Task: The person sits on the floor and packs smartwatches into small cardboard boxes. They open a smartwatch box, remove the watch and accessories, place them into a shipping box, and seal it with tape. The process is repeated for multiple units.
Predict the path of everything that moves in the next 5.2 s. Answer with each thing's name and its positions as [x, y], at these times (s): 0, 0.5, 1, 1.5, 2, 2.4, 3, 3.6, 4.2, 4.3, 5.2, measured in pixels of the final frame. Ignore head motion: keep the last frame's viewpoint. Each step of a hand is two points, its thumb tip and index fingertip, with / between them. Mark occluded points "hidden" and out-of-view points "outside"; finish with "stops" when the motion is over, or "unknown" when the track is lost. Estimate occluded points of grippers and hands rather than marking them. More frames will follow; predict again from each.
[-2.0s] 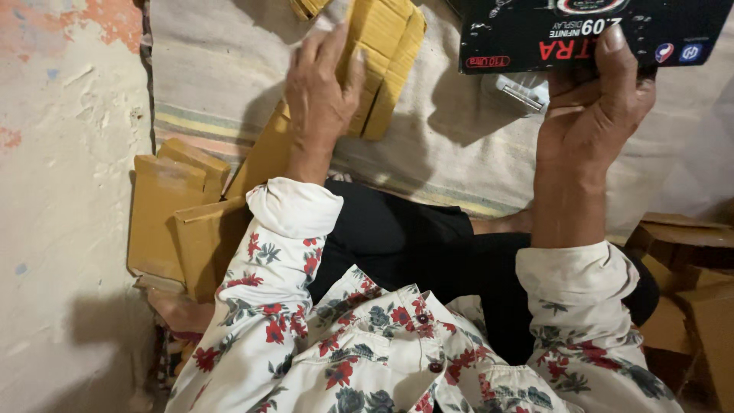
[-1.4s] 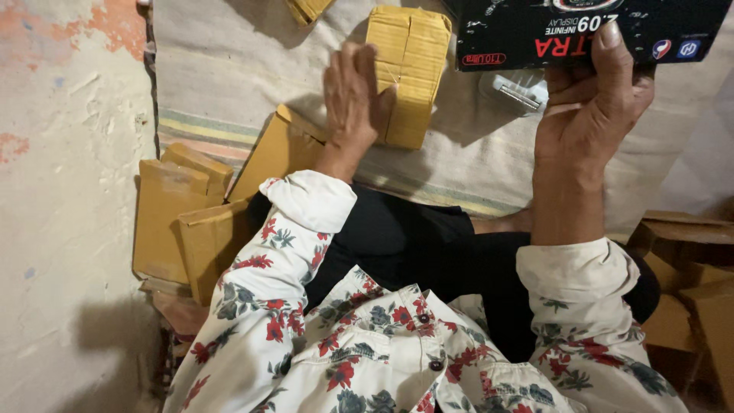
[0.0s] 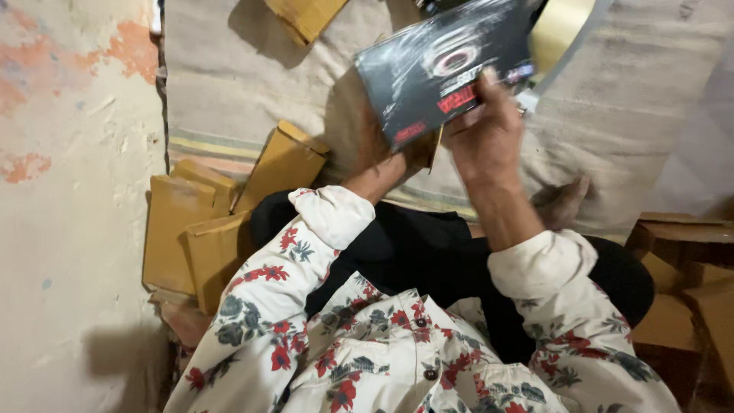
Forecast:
yellow cardboard shipping box: [422, 147] [407, 74] [404, 79] [398, 84] [404, 84] [395, 91] [400, 90] [393, 85] stops
black smartwatch box: [447, 67] [429, 145] [396, 116] [389, 116] [396, 98] [388, 110] [407, 99] hidden hidden hidden hidden
left hand: [405, 121]/[406, 101] [385, 116]/[398, 82] [358, 94]/[370, 59] [388, 154]/[387, 72] [377, 146]/[388, 74] [385, 163]/[386, 82] [390, 113]/[398, 73] [398, 112]/[405, 64] [477, 132]/[437, 61] [486, 123]/[437, 59] [496, 117]/[453, 95]
right hand: [487, 72]/[474, 61] [438, 104]/[439, 126] [434, 99]/[432, 86] [411, 106]/[432, 73] [404, 147]/[416, 137] [410, 164]/[414, 167] [426, 122]/[436, 123] [419, 122]/[426, 102] [512, 78]/[513, 96] [511, 79]/[522, 89] [485, 125]/[475, 137]

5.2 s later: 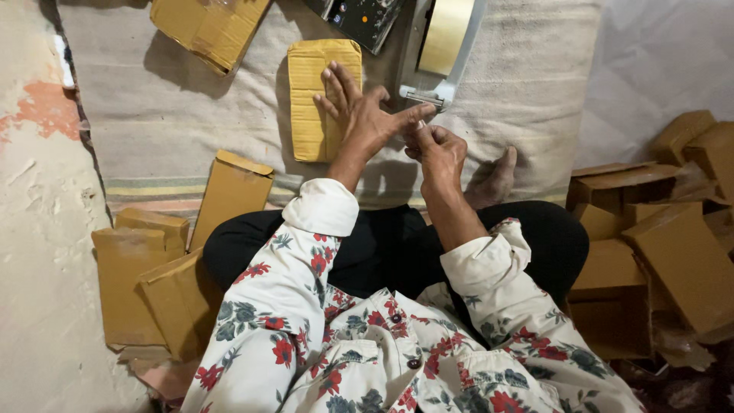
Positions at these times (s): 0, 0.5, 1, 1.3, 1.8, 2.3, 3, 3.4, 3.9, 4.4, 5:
yellow cardboard shipping box: [326, 100] [325, 97] [322, 96] [330, 90] [331, 115] [340, 110] [340, 109] [337, 107] [328, 118] [321, 114] [314, 117]
strip of clear tape: [424, 111] [419, 121] [417, 120] [390, 148] [329, 108] [334, 97] [331, 93] [333, 111] [329, 121] [323, 114] hidden
left hand: [426, 112]/[386, 98] [431, 121]/[391, 98] [421, 117]/[389, 98] [408, 111]/[387, 88] [323, 88]/[324, 80] [341, 96]/[322, 70] [345, 106]/[323, 46] [346, 103]/[321, 45] [319, 117]/[260, 118] [296, 81]/[277, 79] [288, 82]/[274, 89]
right hand: [419, 122]/[412, 134] [419, 127]/[412, 141] [410, 131]/[405, 141] [396, 147]/[395, 158] [333, 116]/[333, 129] [338, 110]/[337, 119] [338, 112]/[337, 124] [355, 149]/[352, 172] [362, 118]/[386, 95] [339, 70]/[358, 65] [302, 91]/[314, 81]

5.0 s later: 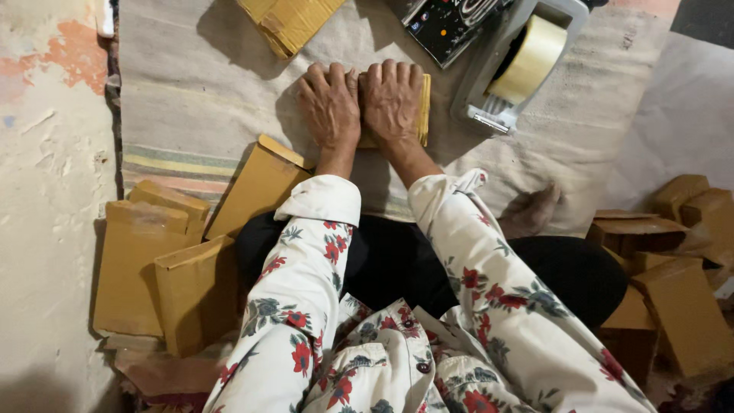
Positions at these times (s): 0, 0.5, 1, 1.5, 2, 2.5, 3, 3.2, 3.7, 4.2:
yellow cardboard shipping box: [373, 110] [377, 112] [387, 113] [383, 153] [386, 129] [414, 169] [399, 142] [380, 110] [379, 105] [380, 103]
left hand: [355, 70]/[337, 75] [353, 69]/[329, 74] [366, 84]/[355, 87] [340, 112]/[332, 111] [339, 105]/[330, 75] [395, 132]/[391, 126] [366, 100]/[358, 85] [343, 76]/[318, 54] [375, 77]/[346, 56] [377, 71]/[350, 65]
right hand: [366, 82]/[379, 74] [363, 74]/[387, 72] [378, 113]/[392, 91] [412, 174]/[420, 138] [429, 163]/[438, 116] [421, 161]/[421, 115] [385, 132]/[397, 97] [398, 95]/[410, 59] [386, 83]/[413, 60] [390, 74]/[416, 73]

